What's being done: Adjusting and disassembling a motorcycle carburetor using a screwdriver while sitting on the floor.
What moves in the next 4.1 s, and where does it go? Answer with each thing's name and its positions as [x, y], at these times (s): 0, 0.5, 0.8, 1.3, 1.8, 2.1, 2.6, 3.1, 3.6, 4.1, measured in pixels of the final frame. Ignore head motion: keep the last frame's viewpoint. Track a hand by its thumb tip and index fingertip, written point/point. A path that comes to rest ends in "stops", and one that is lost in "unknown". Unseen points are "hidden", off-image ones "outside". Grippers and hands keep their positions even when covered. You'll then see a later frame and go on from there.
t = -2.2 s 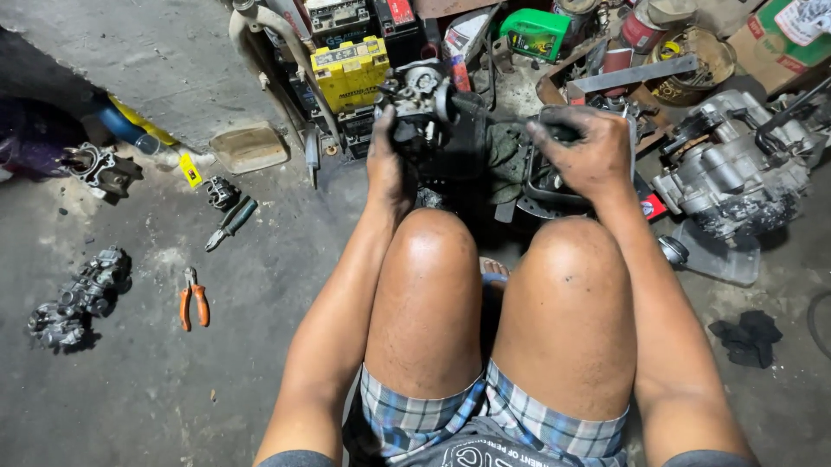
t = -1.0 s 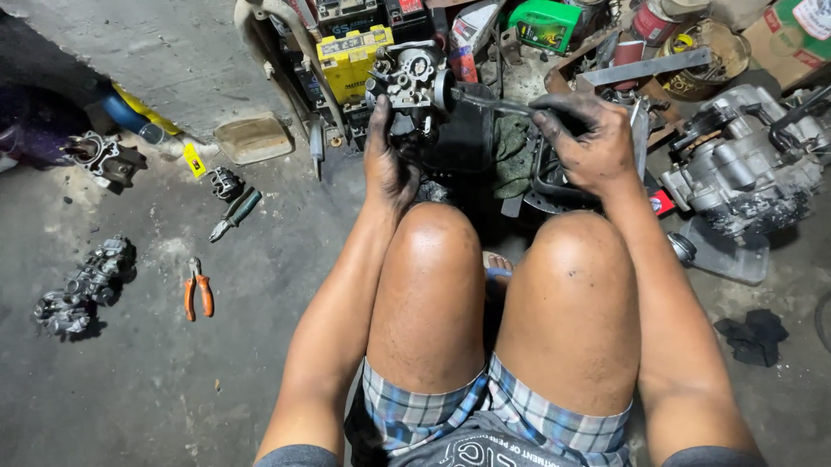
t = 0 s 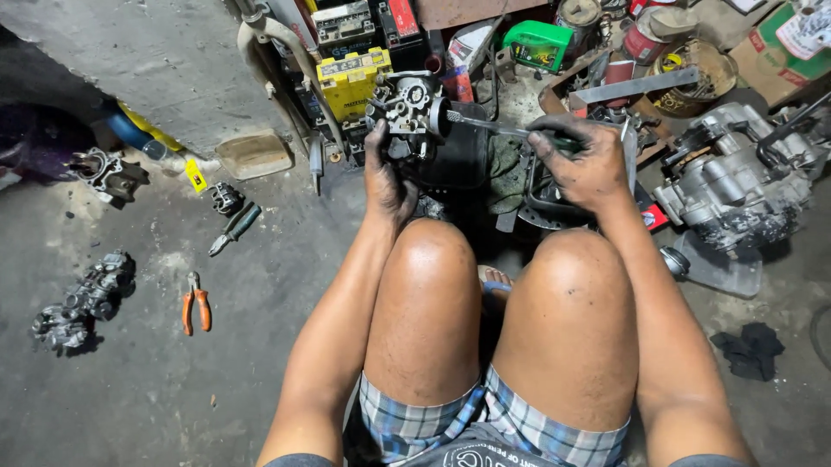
metal carburetor: [410, 110] [422, 117] [440, 89] [432, 100] [426, 106] [418, 105] [413, 94] [403, 95] [416, 105] [419, 91]
green-handled toothbrush: [512, 131] [514, 145] [516, 130] [515, 137] [521, 137] [509, 143] [517, 132] [516, 154] [504, 126] [498, 129]
left hand: [378, 122]/[399, 119] [404, 125]/[386, 111] [423, 110]/[410, 84] [417, 112]/[396, 100] [400, 112]/[388, 102] [398, 119]/[381, 100] [393, 114]/[378, 101] [394, 111]/[408, 98] [397, 111]/[417, 106] [414, 115]/[382, 100]
right hand: [532, 140]/[530, 134] [529, 155]/[531, 145] [529, 143]/[528, 114] [524, 150]/[522, 137] [545, 155]/[542, 138] [532, 161]/[532, 138] [555, 158]/[551, 132] [541, 168]/[540, 153] [532, 142]/[535, 133] [523, 146]/[529, 128]

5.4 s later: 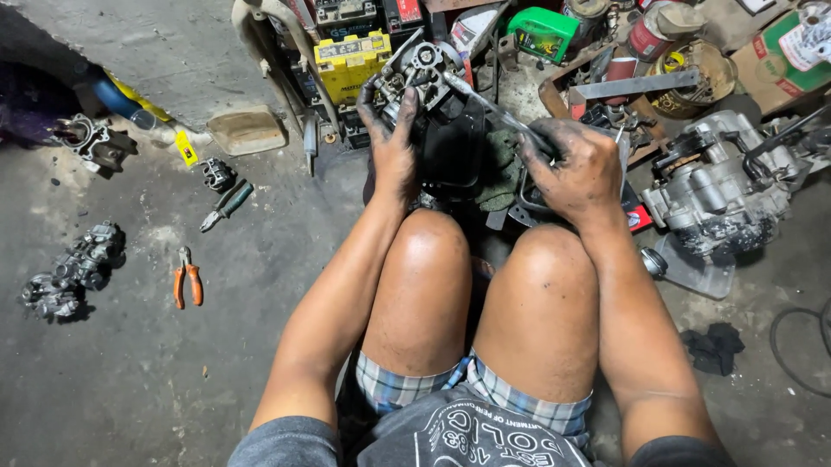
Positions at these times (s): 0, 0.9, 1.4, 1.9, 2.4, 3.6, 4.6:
metal carburetor: [415, 75] [417, 77] [413, 75] [407, 81] [415, 89] [429, 106] [426, 100]
green-handled toothbrush: [501, 114] [503, 114] [525, 145] [523, 121] [513, 108] [518, 117] [523, 112]
left hand: [411, 101]/[373, 82] [419, 108]/[369, 85] [404, 102]/[362, 92] [423, 108]/[369, 88] [428, 117]/[378, 90] [441, 135]/[398, 89] [435, 133]/[392, 87]
right hand: [525, 140]/[535, 125] [525, 138]/[536, 126] [527, 159]/[526, 146] [538, 130]/[541, 117] [541, 132]/[542, 117] [553, 131]/[558, 113] [561, 122]/[569, 103]

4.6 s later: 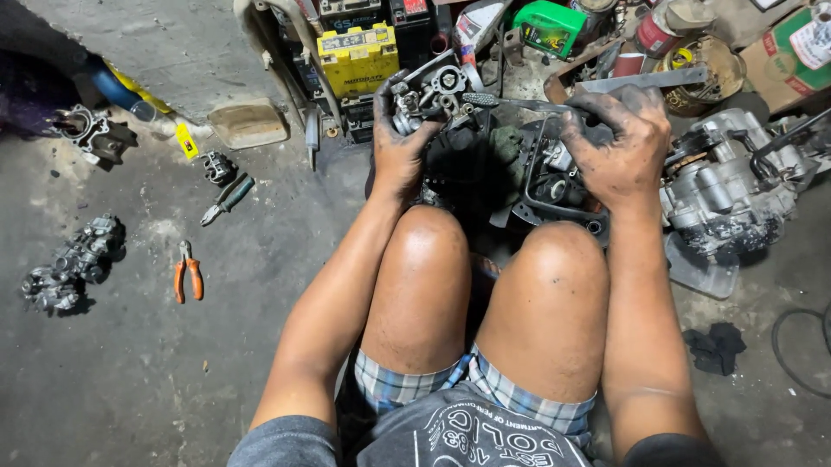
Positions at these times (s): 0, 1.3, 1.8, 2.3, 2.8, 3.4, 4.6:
metal carburetor: [430, 92] [415, 80] [422, 103] [438, 104] [425, 100] [437, 102] [428, 88]
green-handled toothbrush: [530, 105] [517, 153] [529, 114] [519, 96] [510, 108] [507, 97] [488, 129]
left hand: [439, 127]/[396, 78] [399, 89]/[418, 75] [391, 86]/[420, 77] [409, 88]/[434, 84] [390, 87]/[414, 82] [403, 89]/[421, 74] [387, 87]/[419, 87]
right hand: [568, 116]/[577, 96] [532, 161]/[530, 142] [552, 126]/[565, 120] [544, 113]/[554, 105] [538, 125]/[550, 117] [528, 111]/[544, 101] [511, 138]/[525, 122]

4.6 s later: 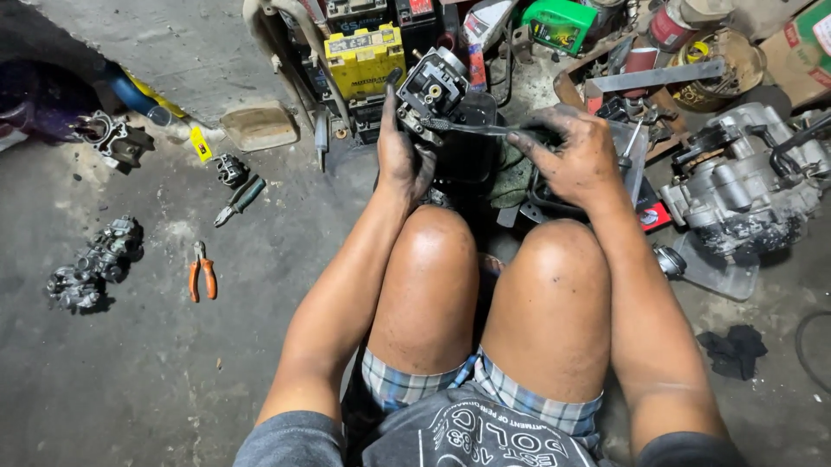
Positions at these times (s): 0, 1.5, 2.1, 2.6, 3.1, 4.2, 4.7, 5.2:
metal carburetor: [431, 91] [423, 91] [426, 91] [438, 108] [445, 115] [463, 129] [456, 114] [455, 117]
green-handled toothbrush: [491, 130] [541, 129] [498, 132] [515, 155] [567, 92] [508, 121] [541, 127] [513, 138]
left hand: [391, 90]/[422, 90] [377, 93]/[414, 80] [380, 96]/[415, 86] [393, 98]/[410, 79] [405, 99]/[418, 88] [430, 105]/[438, 101] [417, 95]/[437, 99] [422, 99]/[438, 102]
right hand: [514, 139]/[528, 123] [543, 126]/[557, 117] [526, 140]/[538, 128] [538, 167]/[536, 147] [595, 104]/[610, 101] [536, 120]/[553, 108] [553, 134]/[556, 127] [531, 158]/[536, 141]

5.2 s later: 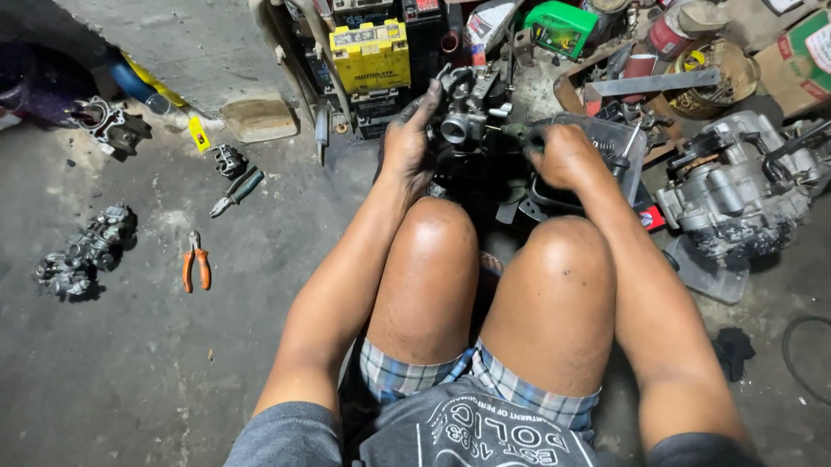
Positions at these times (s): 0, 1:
metal carburetor: [465, 110] [423, 76]
green-handled toothbrush: [519, 135] [567, 128]
left hand: [432, 90]/[448, 94] [383, 87]/[406, 75]
right hand: [537, 155]/[542, 139] [555, 130]/[571, 123]

